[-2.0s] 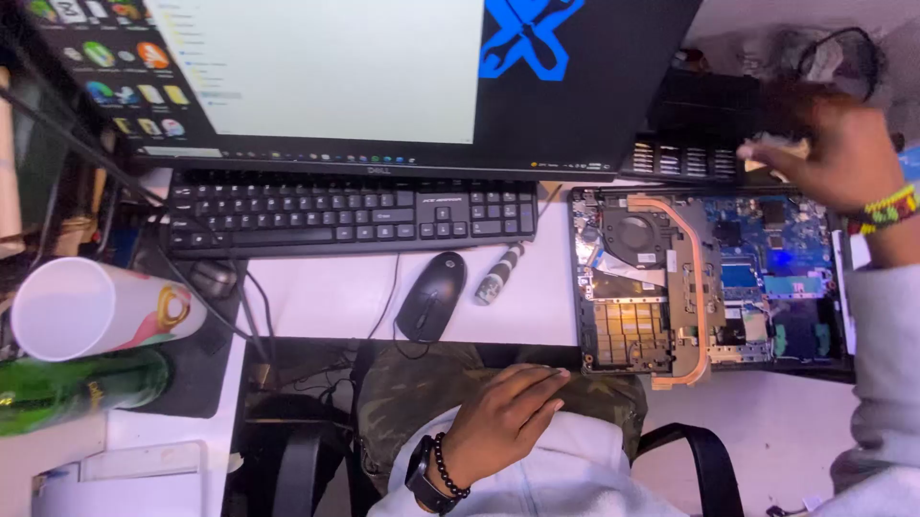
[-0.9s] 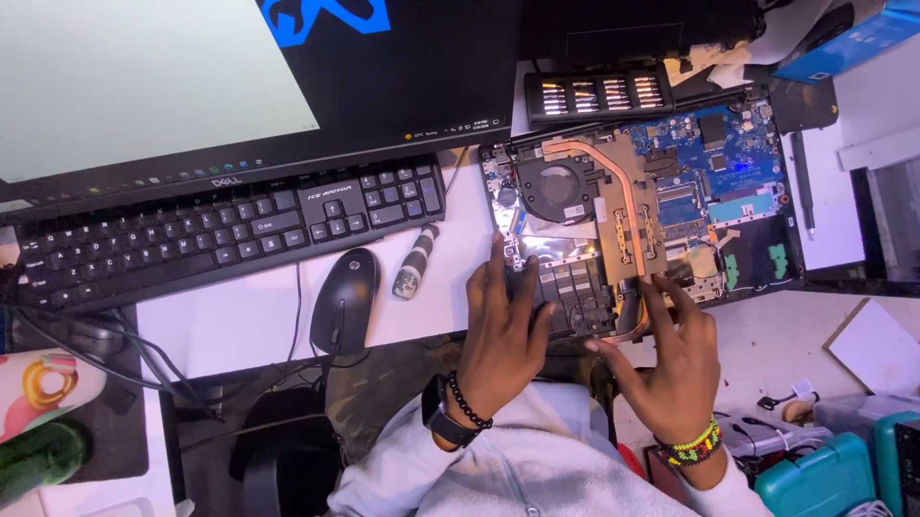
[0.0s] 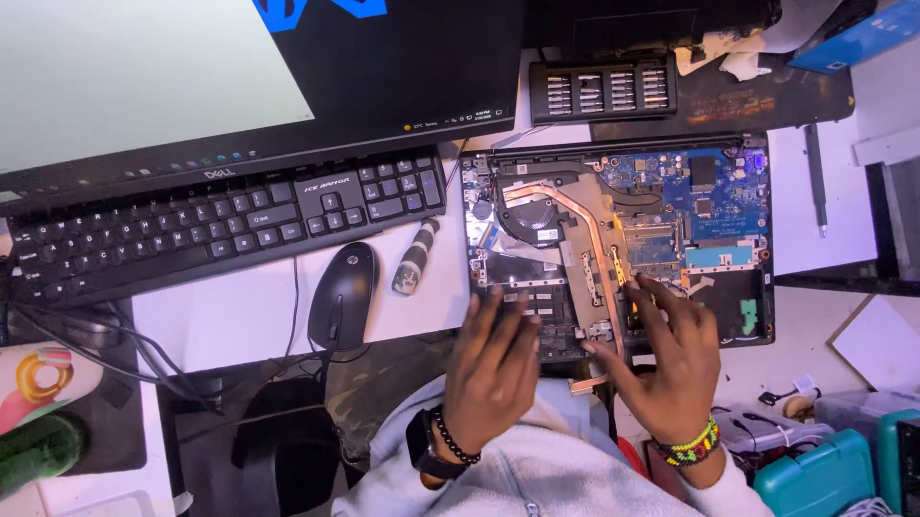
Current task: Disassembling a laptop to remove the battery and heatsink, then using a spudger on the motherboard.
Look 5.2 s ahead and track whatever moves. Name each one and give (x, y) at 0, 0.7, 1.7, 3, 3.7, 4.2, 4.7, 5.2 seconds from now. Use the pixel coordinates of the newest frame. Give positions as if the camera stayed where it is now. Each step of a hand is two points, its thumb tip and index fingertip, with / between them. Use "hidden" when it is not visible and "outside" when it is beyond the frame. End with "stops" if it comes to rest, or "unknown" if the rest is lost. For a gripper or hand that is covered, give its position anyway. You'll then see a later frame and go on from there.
opened laptop with blue motherboard: (621, 247) (614, 243) (614, 243) (609, 250) (585, 242) (586, 250) (583, 243) (583, 243)
heatsink plate with copper pipe: (592, 273) (591, 296) (571, 360) (610, 25) (542, 62) stops
dark precision screwdriver: (815, 175) (815, 175) (815, 175) (815, 175) (815, 175) (815, 175) (829, 153) (901, 311)
left hand: (537, 344)/(537, 319) (549, 347)/(544, 310) (499, 362)/(499, 331) (466, 319)/(471, 309) (466, 353)/(469, 357) (469, 355)/(450, 379) (455, 325)/(458, 331) (430, 333)/(434, 344)
right hand: (589, 342)/(629, 288) (614, 341)/(652, 295) (691, 343)/(686, 340) (716, 32)/(726, 17) (745, 304)/(737, 320) (749, 309)/(756, 337) (823, 178)/(848, 160) (878, 293)/(854, 293)

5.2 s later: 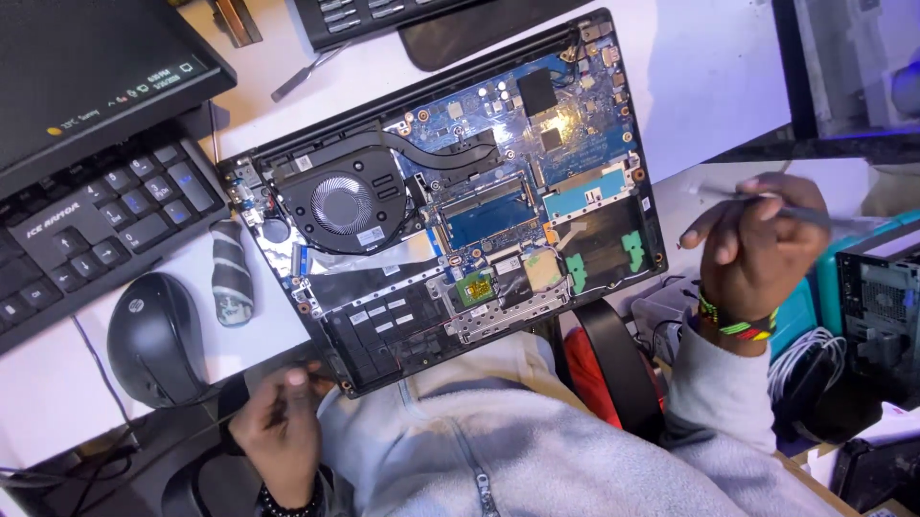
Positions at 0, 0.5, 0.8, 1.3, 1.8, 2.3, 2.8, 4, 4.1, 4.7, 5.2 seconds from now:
opened laptop with blue motherboard: (446, 205) (498, 233) (532, 259) (558, 275) (597, 267) (592, 287) (549, 249) (472, 201) (468, 187) (458, 175) (430, 171)
dark precision screwdriver: (791, 213) (669, 311) (641, 343) (676, 343) (714, 280) (755, 209) (527, 122) (451, 100) (471, 119) (671, 140) (641, 175)
left hand: (295, 371)/(310, 377) (424, 422)/(421, 434) (485, 460)/(441, 473) (379, 389)/(391, 359) (364, 381)/(403, 351) (502, 420)/(506, 381) (534, 399)/(536, 322) (463, 334)/(463, 350) (439, 332)/(464, 303) (387, 356)/(369, 379) (329, 352)/(355, 347)
right hand: (767, 194)/(744, 194) (651, 301)/(655, 306) (595, 327)/(580, 289) (614, 323)/(618, 290) (660, 320)/(674, 274) (688, 283)/(682, 224) (510, 214)/(468, 129) (432, 127)/(407, 128) (427, 168)/(425, 150) (626, 148)/(648, 87) (604, 169)/(625, 134)

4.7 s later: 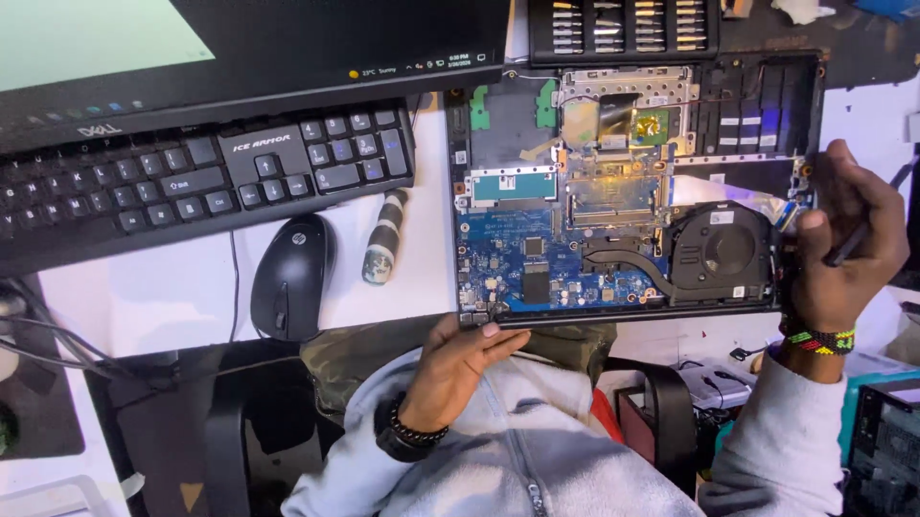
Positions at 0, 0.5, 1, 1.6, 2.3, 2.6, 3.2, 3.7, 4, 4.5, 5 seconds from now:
opened laptop with blue motherboard: (632, 190) (608, 174) (594, 177) stops
dark precision screwdriver: (867, 223) (824, 247) (883, 319) (618, 334) (470, 190) (551, 240) (548, 372) (515, 317) (506, 308) (514, 299) (658, 341)
left hand: (490, 332)/(465, 347) (440, 309)/(458, 314) (432, 353)/(436, 323) (471, 274)/(474, 265) (422, 278)/(416, 262) (435, 277)/(423, 256) (490, 276)/(480, 258) (495, 263)/(486, 252) (470, 275)/(467, 255) (464, 270)/(468, 261) (477, 347)/(487, 317)
right hand: (813, 216)/(847, 170) (784, 228)/(806, 204) (897, 384)/(887, 289) (578, 310)/(560, 281) (424, 200)/(423, 198) (525, 242)/(533, 233) (532, 328)/(531, 317) (506, 291)/(508, 267) (511, 275)/(514, 262) (513, 263)/(510, 257) (579, 320)/(562, 305)

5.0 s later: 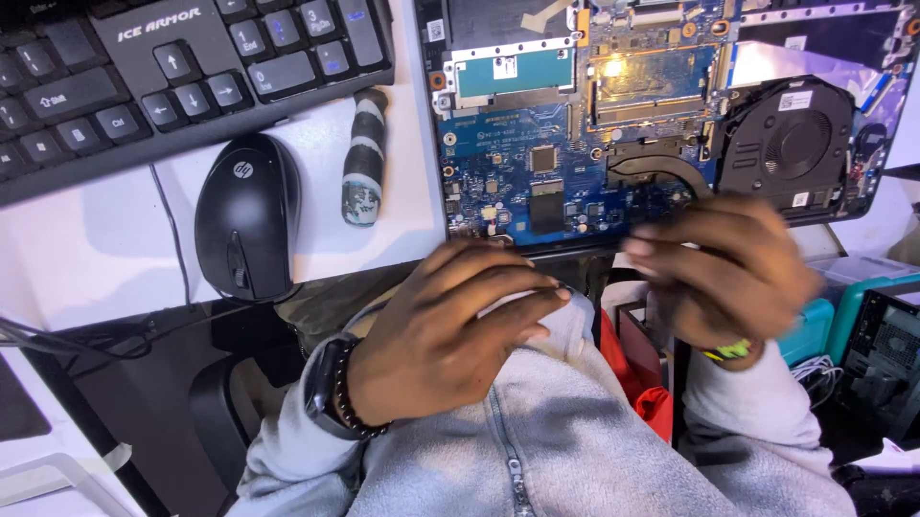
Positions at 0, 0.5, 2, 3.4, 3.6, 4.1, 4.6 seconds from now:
opened laptop with blue motherboard: (658, 79) (658, 79) (658, 79) (658, 79) (658, 79) (685, 70) (702, 64)
dark precision screwdriver: (764, 274) outside outside outside outside outside outside
left hand: (552, 332)/(560, 296) (571, 285)/(578, 253) (749, 227)/(777, 193) (752, 242)/(754, 191) (756, 238)/(765, 190) (916, 187)/(891, 189) (897, 174)/(906, 156)
right hand: (675, 275)/(643, 256) outside (896, 195)/outside outside outside outside outside

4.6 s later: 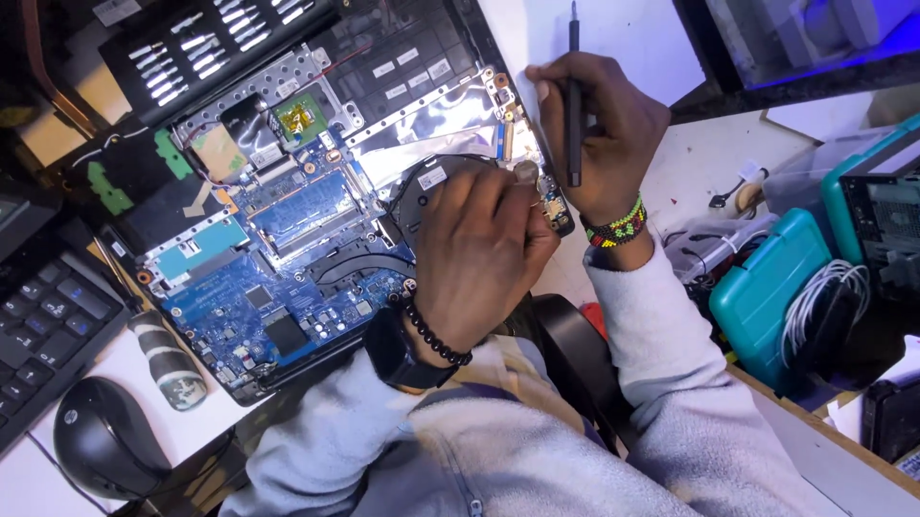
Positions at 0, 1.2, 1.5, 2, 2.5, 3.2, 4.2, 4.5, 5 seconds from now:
left hand: (530, 207)/(526, 192) (530, 203)/(515, 208) (532, 205)/(520, 208) (526, 203)/(521, 212) (529, 204)/(523, 212) (532, 209)/(530, 182) (535, 204)/(522, 198) (544, 208)/(537, 200) (518, 349)/(515, 325)
right hand: (545, 78)/(547, 74) (542, 81)/(544, 77) (542, 83)/(546, 77) (542, 80)/(543, 73) (542, 77)/(544, 73) (542, 76)/(545, 73) (548, 74)/(548, 73) (546, 73)/(547, 75) (533, 93)/(544, 78)

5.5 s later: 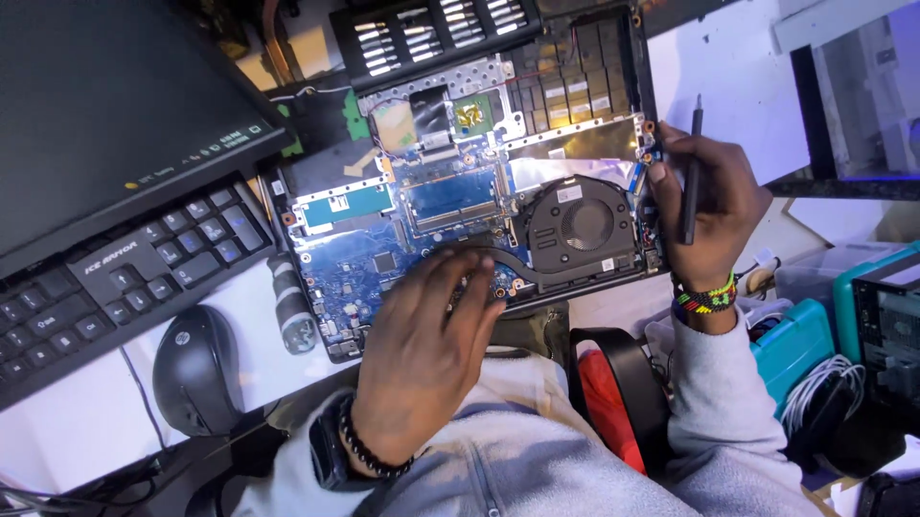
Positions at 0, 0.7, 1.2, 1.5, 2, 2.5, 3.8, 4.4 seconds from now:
left hand: (504, 306)/(488, 265) (504, 240)/(498, 240) (507, 227)/(497, 230) (508, 227)/(501, 227) (485, 241)/(515, 234) (438, 358)/(478, 351) outside outside

